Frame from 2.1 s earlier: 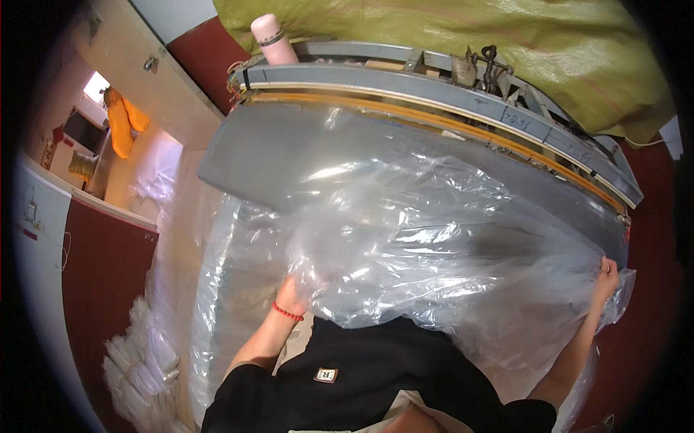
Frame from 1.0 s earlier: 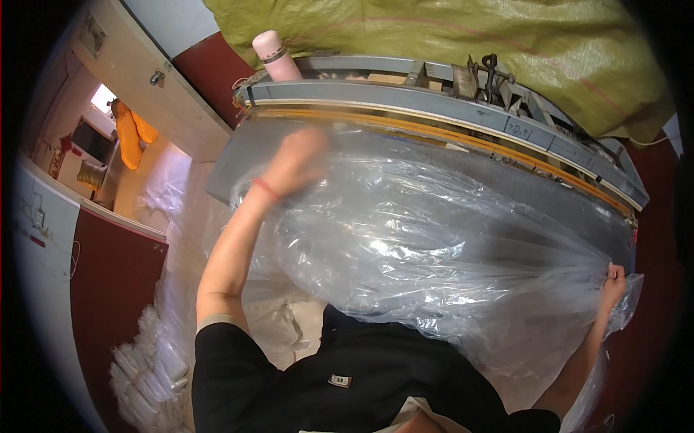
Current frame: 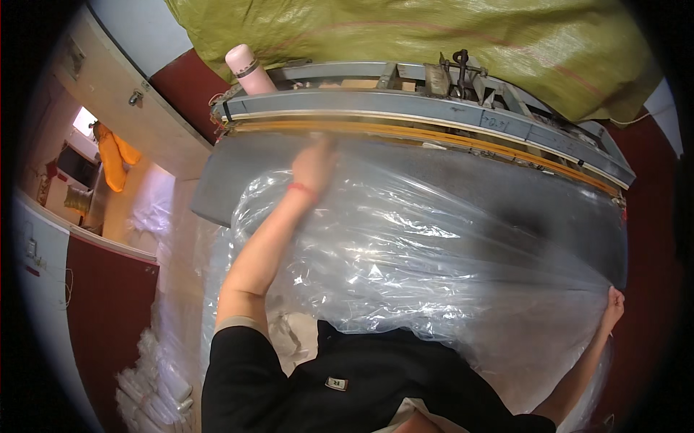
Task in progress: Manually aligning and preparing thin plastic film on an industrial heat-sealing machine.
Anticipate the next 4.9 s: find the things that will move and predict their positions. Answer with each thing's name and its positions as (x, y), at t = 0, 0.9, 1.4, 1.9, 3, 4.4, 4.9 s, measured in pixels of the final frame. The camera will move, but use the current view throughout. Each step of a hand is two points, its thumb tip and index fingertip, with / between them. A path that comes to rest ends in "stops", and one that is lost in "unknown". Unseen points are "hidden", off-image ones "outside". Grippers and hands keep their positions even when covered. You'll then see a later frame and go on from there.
clear plastic film sheet: (401, 254) (434, 237) (431, 235) (409, 271) (434, 267) (497, 277) (490, 283)
left hand: (338, 153)/(330, 153) (282, 125)/(281, 128) (273, 133)/(264, 128) (330, 173)/(339, 175) (288, 201)/(279, 179) (401, 230)/(405, 218) (460, 321)/(466, 311)
right hand: (613, 289)/(611, 291) (595, 182)/(595, 187) (598, 187)/(597, 193) (615, 255)/(615, 258) (619, 176)/(612, 170) (615, 238)/(616, 246) (615, 236)/(614, 242)

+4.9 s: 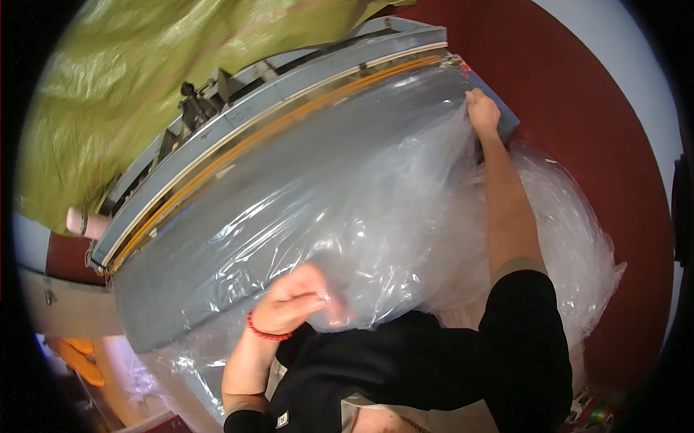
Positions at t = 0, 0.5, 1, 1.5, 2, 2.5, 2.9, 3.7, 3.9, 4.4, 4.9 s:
clear plastic film sheet: (352, 238) (315, 261) (258, 281) (273, 263) (285, 261) (284, 258) (297, 225) (276, 229) (271, 240) (253, 271) (311, 245)
left hand: (318, 304)/(316, 292) (238, 371)/(193, 329) (113, 358)/(109, 351) (167, 313)/(151, 298) (177, 261)/(170, 249) (164, 242)/(160, 242) (130, 249)/(135, 252) (128, 252)/(129, 253) (123, 266)/(121, 267) (158, 331)/(155, 323) (204, 349)/(176, 329)
right hand: (468, 92)/(474, 97) (472, 91)/(478, 96) (475, 91)/(480, 94) (475, 90)/(480, 94) (489, 89)/(488, 93) (517, 89)/(511, 90) (431, 65)/(432, 68) (427, 53)/(430, 53) (288, 80)/(291, 72) (382, 116)/(388, 117) (453, 108)/(459, 110)

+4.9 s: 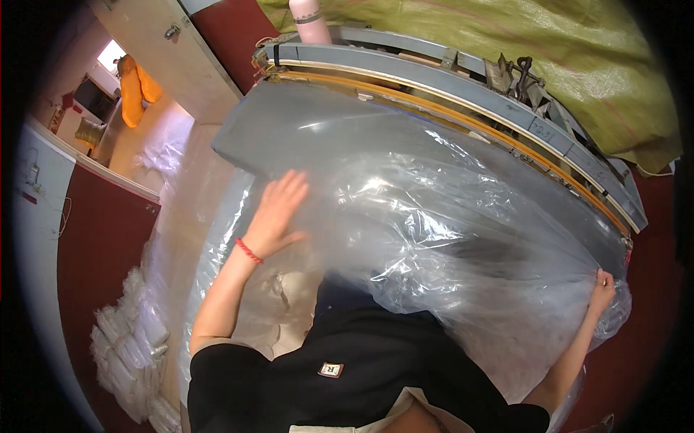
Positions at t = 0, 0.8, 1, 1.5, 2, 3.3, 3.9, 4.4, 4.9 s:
clear plastic film sheet: (434, 238) (470, 227) (467, 226) (463, 231) (452, 233) (508, 200) (531, 218) (466, 254) (531, 383)
left hand: (304, 223)/(306, 183) (317, 124)/(310, 102) (312, 166)/(312, 144) (376, 164)/(378, 132) (332, 157)/(335, 137) (306, 77)/(306, 84) (301, 80)/(300, 80) (245, 117)/(244, 114) (277, 111)/(279, 108)
right hand: (602, 271)/(602, 275) (601, 274)/(601, 280) (604, 283)/(602, 289) (604, 282)/(603, 288) (604, 284)/(603, 290) (610, 218)/(609, 221) (616, 235)/(620, 237) (474, 296)/(481, 287) outside

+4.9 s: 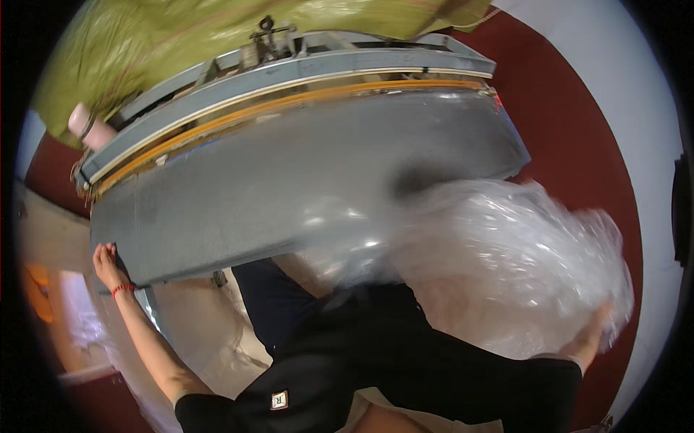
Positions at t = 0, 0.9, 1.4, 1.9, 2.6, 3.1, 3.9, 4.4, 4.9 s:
clear plastic film sheet: (504, 260) (410, 310) stops
clear plastic film sheet: hidden (153, 366) (147, 370) (158, 376) (183, 334) (293, 294) (236, 223) (302, 200) (369, 176)
left hand: (114, 208)/(114, 204) (154, 336)/(153, 335) (144, 362)/(143, 362) (262, 296)/(252, 293) (243, 215)/(238, 219) (290, 283)/(287, 273) (115, 233)/(105, 223) (145, 206)/(129, 194) (126, 206)/(111, 198)
right hand: (577, 329)/(576, 324) (391, 255)/(377, 239) (344, 265)/(326, 251) (290, 276)/(287, 274) (369, 283)/(365, 276) (568, 162)/(566, 152) (479, 127)/(481, 137) (465, 189)/(460, 178) (569, 108)/(570, 107)

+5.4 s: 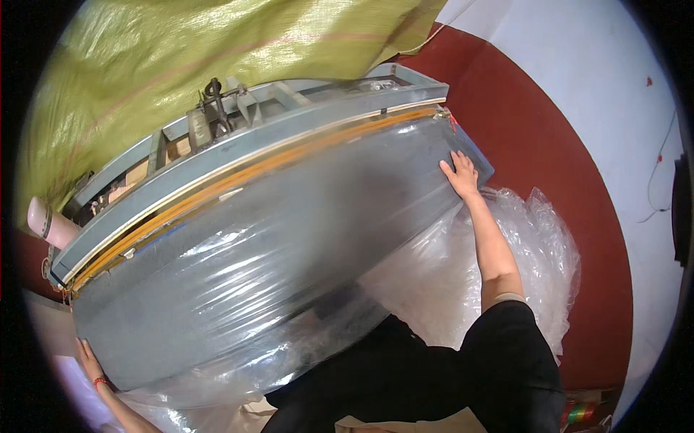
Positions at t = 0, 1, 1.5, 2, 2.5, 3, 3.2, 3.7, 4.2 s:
clear plastic film sheet: (282, 260) (240, 252) (236, 243) (233, 251) (235, 260) (308, 206) stops
clear plastic film sheet: hidden outside outside outside outside outside (223, 429) (250, 399) (334, 285)
left hand: (84, 343)/(76, 339) outside outside outside unknown
right hand: (441, 165)/(453, 152) (382, 121)/(381, 102) (373, 131)/(372, 109) (354, 142)/(349, 118) (301, 186)/(288, 168) (239, 424)/(223, 414) (298, 355)/(285, 342) (379, 330)/(370, 323) (496, 181)/(495, 181)

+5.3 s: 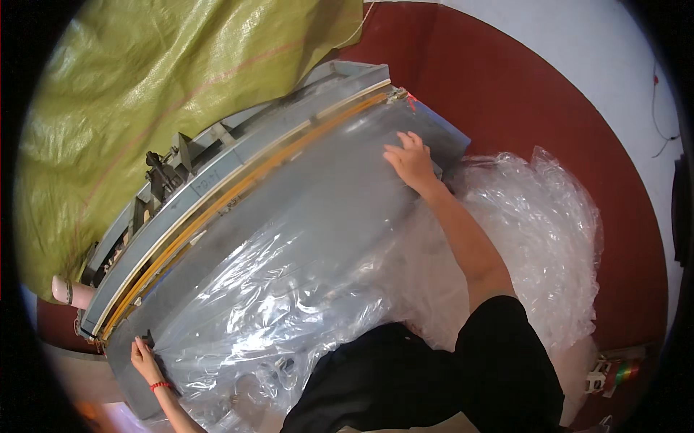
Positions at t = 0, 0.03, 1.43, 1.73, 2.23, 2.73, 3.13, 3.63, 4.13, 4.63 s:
clear plastic film sheet: (298, 222) (298, 222) (257, 305) (256, 304) (262, 301) (268, 293) (272, 273) (277, 280) (274, 284) (247, 310)
clear plastic film sheet: (276, 287) (277, 286) (222, 368) (228, 361) (239, 348) (241, 330) (254, 284) (252, 281) (236, 302) (212, 348)
left hand: (135, 337)/(146, 348) (137, 338)/(147, 349) (121, 399)/(120, 395) (121, 381)/(122, 380) (138, 361)/(136, 364) (123, 342)/(122, 342) (108, 343)/(111, 342) (107, 344)/(109, 346) (108, 338)/(108, 336) (122, 352)/(120, 350)
right hand: (385, 160)/(385, 149) (387, 157)/(388, 147) (411, 120)/(418, 120) (416, 120)/(420, 120) (451, 114)/(452, 111) (463, 110)/(463, 108) (388, 99)/(389, 100) (388, 94)/(389, 96) (392, 92)/(394, 96) (248, 154)/(243, 139)

